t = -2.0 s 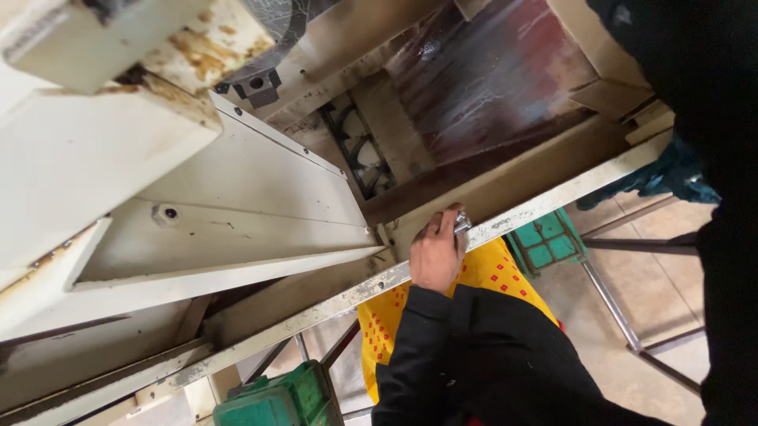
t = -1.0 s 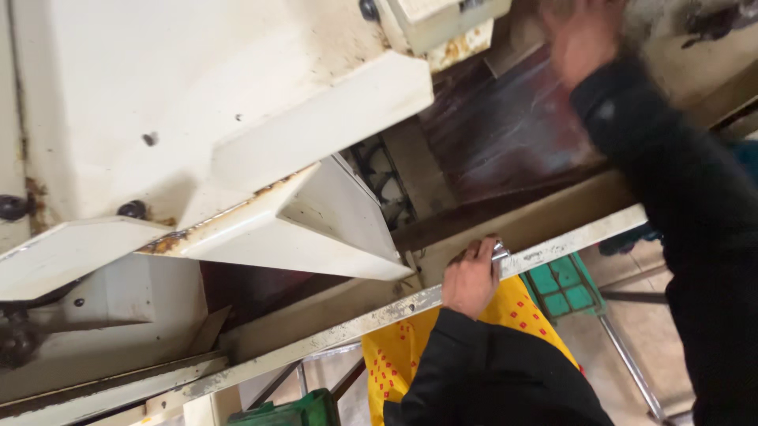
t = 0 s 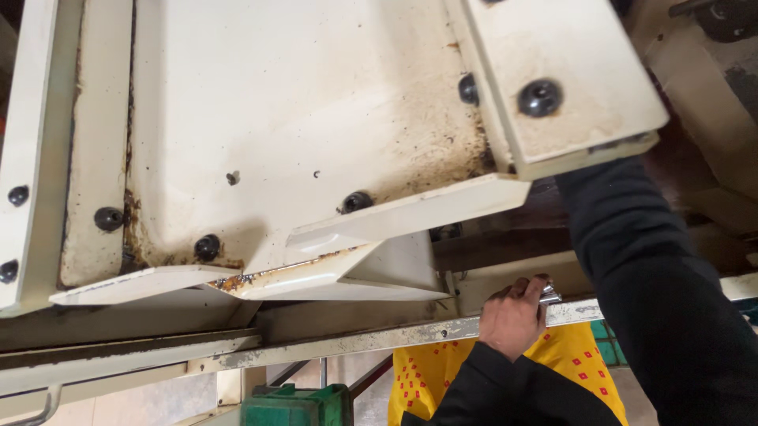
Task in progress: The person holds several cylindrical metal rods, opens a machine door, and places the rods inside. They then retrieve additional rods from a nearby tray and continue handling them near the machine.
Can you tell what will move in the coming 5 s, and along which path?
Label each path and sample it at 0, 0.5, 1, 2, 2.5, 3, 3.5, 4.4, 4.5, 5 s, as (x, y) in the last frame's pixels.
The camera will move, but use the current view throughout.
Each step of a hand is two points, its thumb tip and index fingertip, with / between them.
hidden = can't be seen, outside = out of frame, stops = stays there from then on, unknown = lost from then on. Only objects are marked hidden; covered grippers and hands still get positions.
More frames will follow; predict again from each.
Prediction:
steel rod: (546, 290) (553, 304) (569, 314) (585, 349) (491, 396) outside outside (95, 334) (95, 342) (179, 401)
steel rod: (550, 298) (556, 311) (571, 323) (589, 357) (486, 411) outside outside (89, 342) (89, 349) (165, 413)
cream sliding machine door with windows: hidden hidden hidden hidden (744, 318) (578, 335) (574, 310) (581, 291) (577, 281) (688, 306)
cream sliding machine door with windows: (107, 367) (107, 367) (107, 367) (107, 367) (107, 367) (107, 367) (107, 367) (45, 386) (19, 405) (36, 419)
teal cloth: outside outside outside outside (617, 397) (521, 401) (524, 369) (495, 371) (497, 368) (530, 365)
left hand: (540, 304)/(539, 279) (547, 314)/(547, 290) (565, 328)/(567, 301) (583, 360)/(586, 333) (503, 397)/(501, 380) outside outside (56, 308)/(57, 301) (57, 322)/(55, 309) (188, 377)/(183, 366)
right hand: (601, 45)/(584, 58) (615, 38)/(608, 49) outside outside (652, 374)/(701, 389) (518, 374)/(545, 379) (537, 344)/(551, 361) (500, 331)/(529, 340) (498, 328)/(519, 328) (508, 324)/(535, 331)

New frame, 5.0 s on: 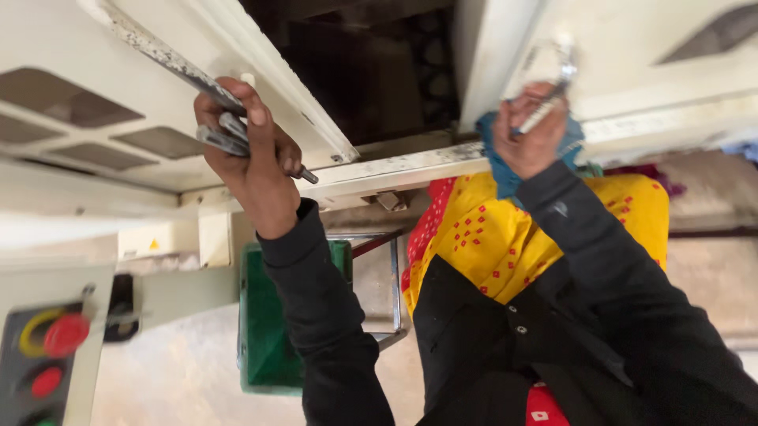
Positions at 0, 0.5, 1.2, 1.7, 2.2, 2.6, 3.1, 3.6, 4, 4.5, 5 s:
steel rod: (251, 137) (435, 93) (570, 221) (693, 409) outside outside outside outside outside outside outside
steel rod: (240, 150) (417, 101) (565, 218) (621, 263) (587, 247) (579, 237) (581, 234) stops
cream sliding machine door with windows: (640, 59) (595, 48) (615, 17) stops
cream sliding machine door with windows: (136, 95) (313, 68) (426, 86) stops
teal cloth: (521, 154) (587, 158) (505, 167) stops
left hand: (258, 104)/(247, 101) (471, 74)/(449, 47) (582, 196)/(573, 188) (624, 245)/(636, 239) (588, 239)/(604, 234) (578, 228)/(592, 221) (580, 226)/(593, 219) stops
right hand: (505, 104)/(532, 88) (484, 114)/(514, 74) (570, 248)/(574, 231) (699, 396)/(700, 402) outside outside outside outside outside outside outside

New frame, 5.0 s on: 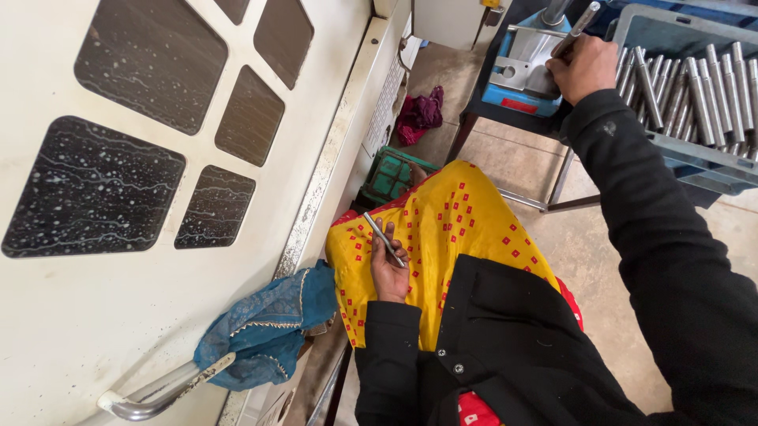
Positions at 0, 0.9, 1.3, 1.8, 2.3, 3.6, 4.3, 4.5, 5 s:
steel rod: (574, 31) (574, 29) (577, 24) (574, 25) (401, 221) (393, 249) stops
steel rod: (384, 239) (384, 239) (384, 239) (384, 239) (394, 235) (570, 59) (569, 54) (573, 48) (575, 41)
right hand: (552, 62)/(563, 60) (551, 60)/(561, 57) (553, 55)/(569, 43) (552, 50)/(565, 38) (411, 243)/(412, 234) (554, 78)/(564, 70) (546, 83)/(563, 73) (549, 78)/(564, 68) (558, 64)/(574, 56)

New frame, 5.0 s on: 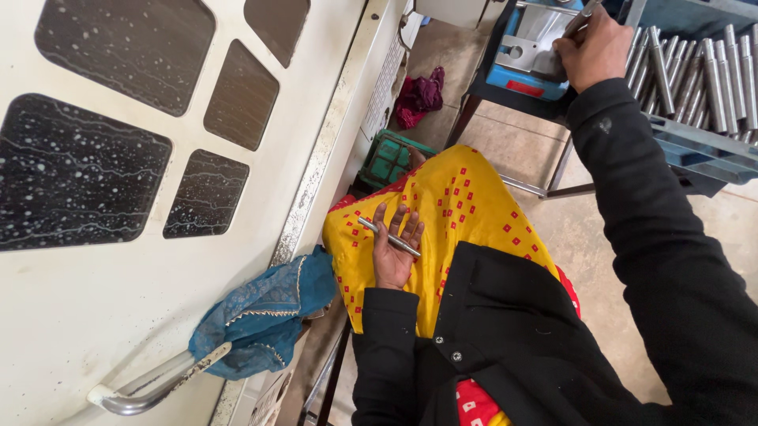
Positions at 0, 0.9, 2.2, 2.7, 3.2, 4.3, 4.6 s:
steel rod: (388, 237) (389, 236) (619, 141) (584, 166) (438, 211) (423, 233) (422, 237)
steel rod: (580, 19) (579, 14) (630, 148) (598, 169) (471, 194) (440, 221) (438, 226)
flat notched metal gauge plate: (516, 53) (516, 53) (516, 53) (473, 83) (424, 223) (422, 235) (422, 241)
left hand: (378, 224)/(382, 206) (378, 224)/(383, 205) (497, 85)/(485, 78) (463, 97)/(459, 97) (407, 199)/(423, 198) (405, 214)/(424, 215) (405, 216)/(423, 219)
right hand: (561, 44)/(579, 36) (558, 36)/(584, 16) (615, 145)/(602, 149) (580, 173)/(570, 175) (460, 217)/(451, 206) (436, 237)/(437, 235) (434, 244)/(436, 233)

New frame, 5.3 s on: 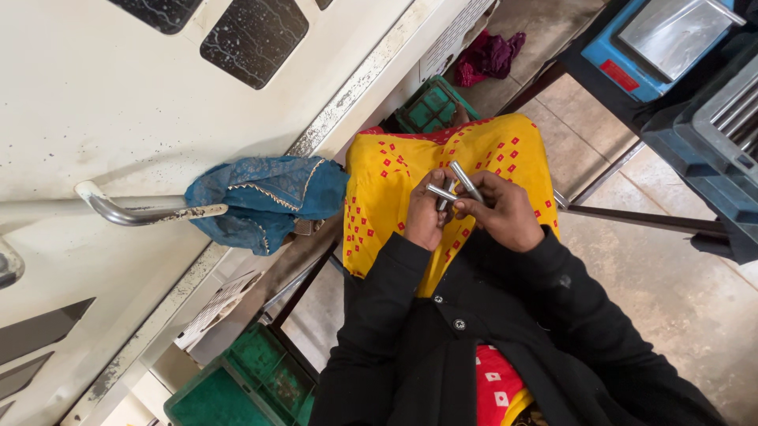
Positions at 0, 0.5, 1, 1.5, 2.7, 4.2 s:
steel rod: (448, 196) (478, 190) (462, 191) (460, 184) outside hidden
steel rod: (467, 182) (465, 202) (444, 197) (456, 191) outside hidden
right hand: (457, 205)/(460, 191) (450, 208)/(469, 185) (455, 206)/(457, 193) (458, 202)/(456, 177) outside unknown

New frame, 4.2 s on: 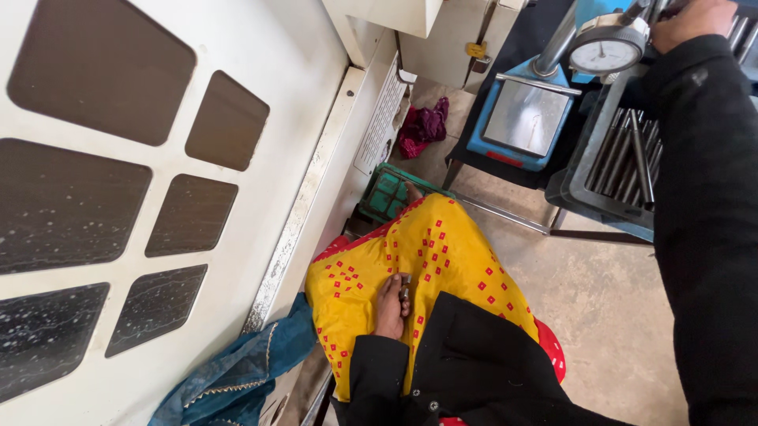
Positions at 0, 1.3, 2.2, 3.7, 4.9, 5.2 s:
flat notched metal gauge plate: (404, 288) (420, 267) (494, 153) stops
pair of steel rods: hidden hidden hidden hidden (463, 314) (440, 347)
left hand: (396, 277)/(407, 278) (387, 295)/(398, 278) (395, 294)/(403, 280) stops

